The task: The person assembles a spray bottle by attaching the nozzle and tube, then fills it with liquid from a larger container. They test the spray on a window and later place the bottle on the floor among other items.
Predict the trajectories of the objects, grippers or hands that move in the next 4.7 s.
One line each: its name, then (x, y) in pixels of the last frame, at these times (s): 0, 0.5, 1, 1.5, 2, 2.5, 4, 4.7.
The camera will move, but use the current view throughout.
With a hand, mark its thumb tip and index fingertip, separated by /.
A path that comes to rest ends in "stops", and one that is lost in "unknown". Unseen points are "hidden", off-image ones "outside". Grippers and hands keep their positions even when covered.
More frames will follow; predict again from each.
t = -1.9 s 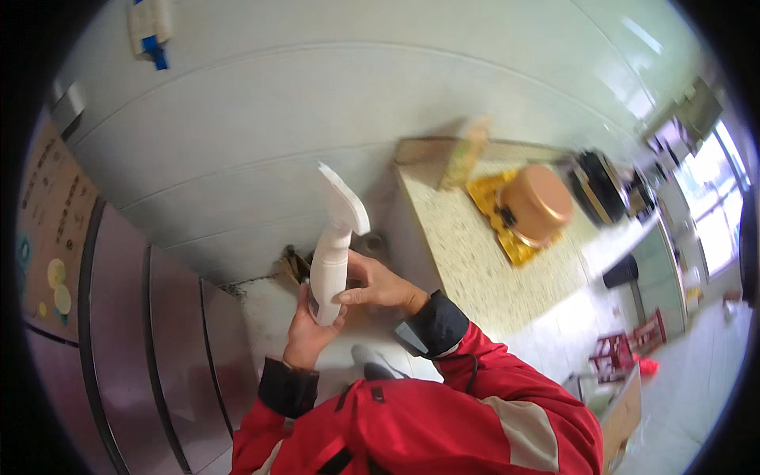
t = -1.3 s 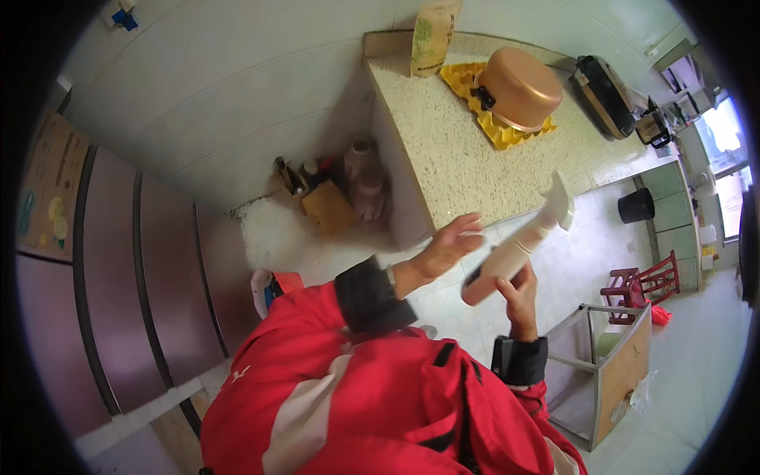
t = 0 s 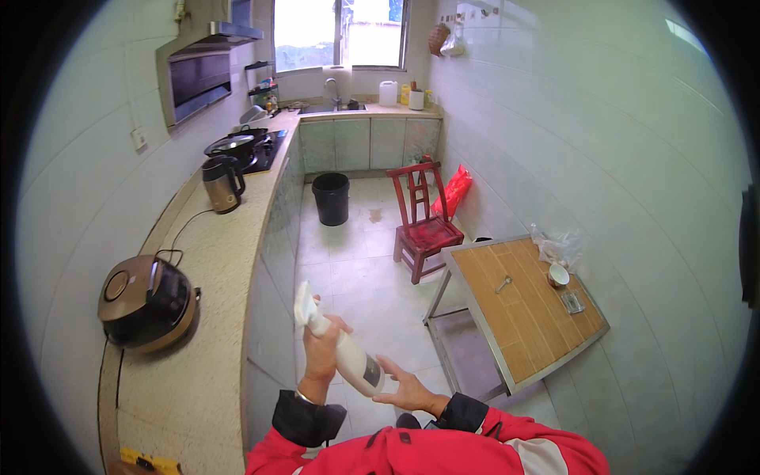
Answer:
white spray bottle: (342, 349) (342, 241) (337, 181) (337, 141) (337, 118) (353, 75) (373, 38) (371, 50)
left hand: (337, 324)/(319, 301) (337, 213)/(322, 204) (338, 162)/(329, 157) (339, 129)/(330, 126) (339, 107)/(332, 105) (354, 67)/(350, 63) (375, 32)/(373, 29) (373, 41)/(372, 42)
right hand: (372, 400)/(377, 355) (366, 284)/(363, 252) (350, 209)/(353, 193) (348, 162)/(350, 150) (345, 134)/(346, 126) (368, 118)/(369, 112) (403, 129)/(404, 127) (404, 130)/(405, 129)

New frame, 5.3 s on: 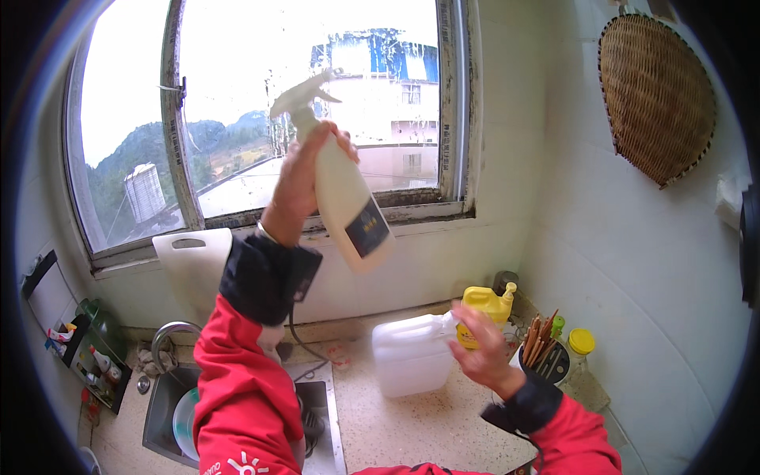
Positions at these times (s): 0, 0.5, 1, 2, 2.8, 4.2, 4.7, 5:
white spray bottle: (336, 180) (324, 233) (346, 233) (358, 259) (378, 262) (384, 292) (400, 336) (406, 341)
left hand: (321, 124)/(335, 134) (295, 171)/(326, 158) (303, 169)/(313, 177) (302, 176)/(328, 172) (333, 223)/(334, 220) (353, 252)/(371, 239) (398, 343)/(429, 331) (418, 347)/(437, 327)
right hand: (451, 345)/(456, 317) (340, 311)/(355, 242) (368, 301)/(383, 243) (395, 315)/(379, 276) (397, 318)/(414, 265) (394, 349)/(409, 300) (422, 290)/(402, 288) (421, 297)/(404, 299)

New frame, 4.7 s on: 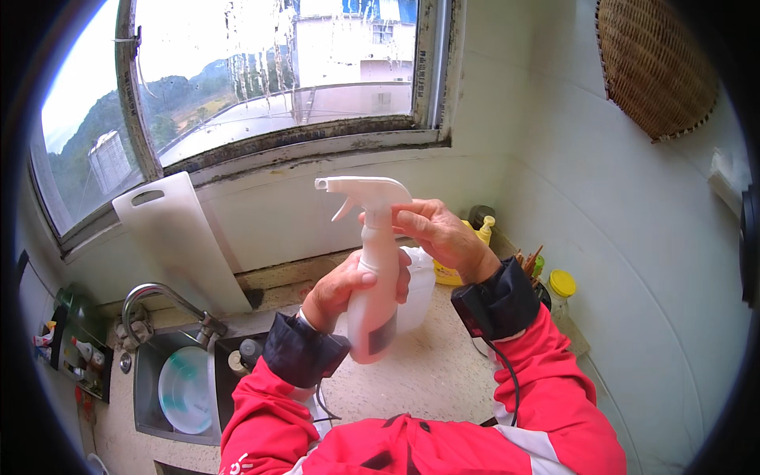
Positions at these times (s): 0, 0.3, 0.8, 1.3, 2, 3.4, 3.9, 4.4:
white spray bottle: (375, 271) (382, 277) (385, 276) (353, 229) (330, 123) (270, 53) (287, 76) (328, 115)
left hand: (373, 279)/(407, 265) (395, 283)/(415, 260) (400, 286)/(406, 266) (347, 213)/(373, 191) (326, 54)/(324, 57) outside (287, 7)/(288, 8) (253, 84)/(291, 86)
right hand: (399, 217)/(375, 217) (397, 225)/(378, 229) (394, 234)/(373, 232) (378, 275)/(368, 231) (361, 211)/(379, 176) (450, 396)/(447, 391) (430, 323)/(428, 315) (383, 129)/(385, 119)

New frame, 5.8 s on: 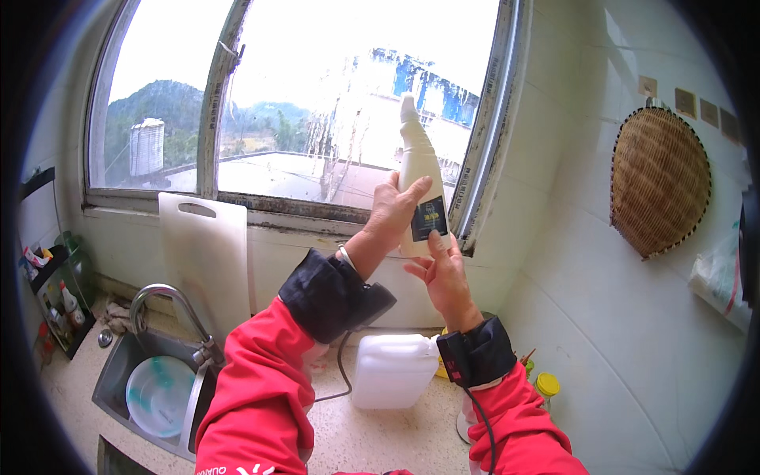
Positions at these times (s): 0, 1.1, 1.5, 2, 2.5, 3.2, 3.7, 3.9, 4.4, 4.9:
white spray bottle: (420, 178) (384, 172) (385, 163) (383, 171) (378, 197) (380, 348) (411, 391) (416, 394) (415, 365) (392, 355)
left hand: (427, 176)/(418, 175) (377, 106)/(392, 120) (390, 98)/(394, 111) (373, 99)/(383, 114) (326, 121)/(354, 132) (372, 294)/(390, 314) (378, 334)/(405, 355) (381, 338)/(411, 359) (406, 339)/(413, 344) (385, 343)/(389, 333)
right hand: (435, 233)/(428, 222) (392, 229)/(407, 212) (386, 217)/(402, 199) (396, 217)/(403, 206) (396, 254)/(425, 229) (428, 300)/(436, 278) (417, 318)/(421, 297) (419, 325)/(423, 302) (427, 321)/(435, 305) (403, 337)/(415, 324)

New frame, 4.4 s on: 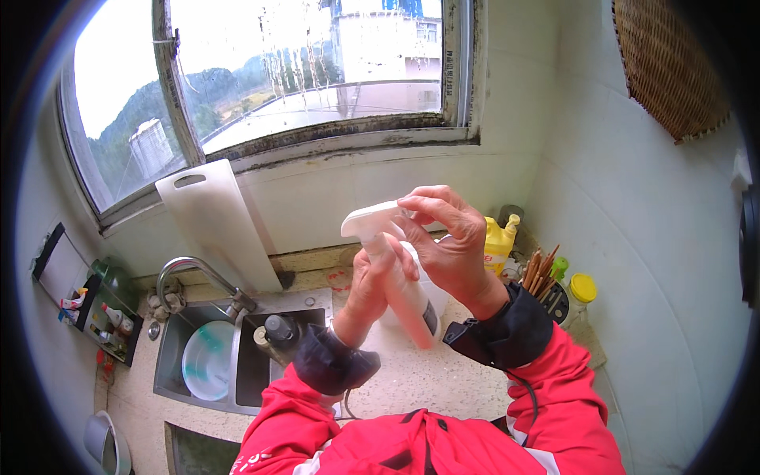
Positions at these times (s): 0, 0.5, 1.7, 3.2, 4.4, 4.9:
white spray bottle: (398, 275) (375, 268) (300, 337) (302, 385) (307, 383) (314, 385)
left hand: (388, 246)/(402, 250) (372, 254)/(377, 242) (252, 304)/(292, 287) (327, 382)/(325, 364) (325, 383)/(315, 360) (333, 385)/(326, 361)
right hand: (398, 222)/(401, 202) (378, 245)/(380, 228) (262, 296)/(255, 269) (314, 358)/(299, 344) (326, 348)/(300, 340) (325, 336)/(327, 320)

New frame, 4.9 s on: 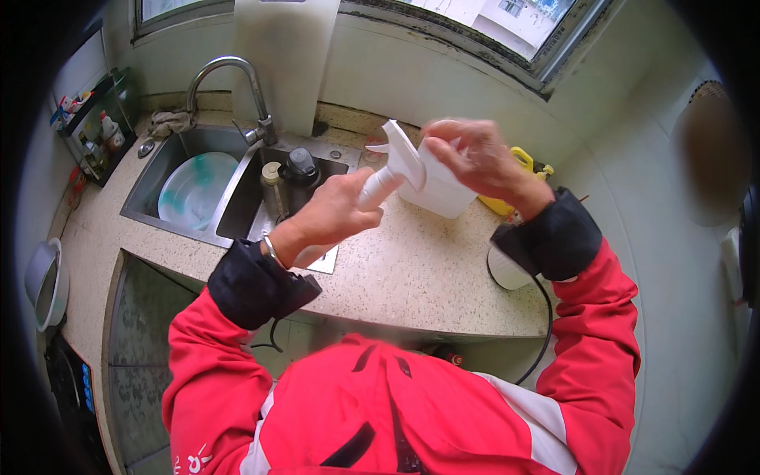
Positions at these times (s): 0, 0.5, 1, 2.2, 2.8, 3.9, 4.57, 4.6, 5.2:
white spray bottle: (351, 209) (357, 203) (352, 200) (350, 174) (361, 166) (370, 186) (363, 170) (363, 170) (369, 171)
left hand: (376, 213)/(377, 188) (377, 212)/(374, 190) (377, 203)/(383, 179) (376, 180)/(371, 161) (384, 175)/(377, 155) (395, 194)/(398, 171) (393, 174)/(392, 164) stops
right hand: (419, 144)/(419, 137) (415, 194)/(421, 184) (408, 170)/(410, 155) (432, 115)/(435, 104) (434, 118)/(437, 109) (457, 158)/(429, 131) (431, 151)/(429, 184) (429, 151)/(427, 186) (438, 171)/(434, 173)

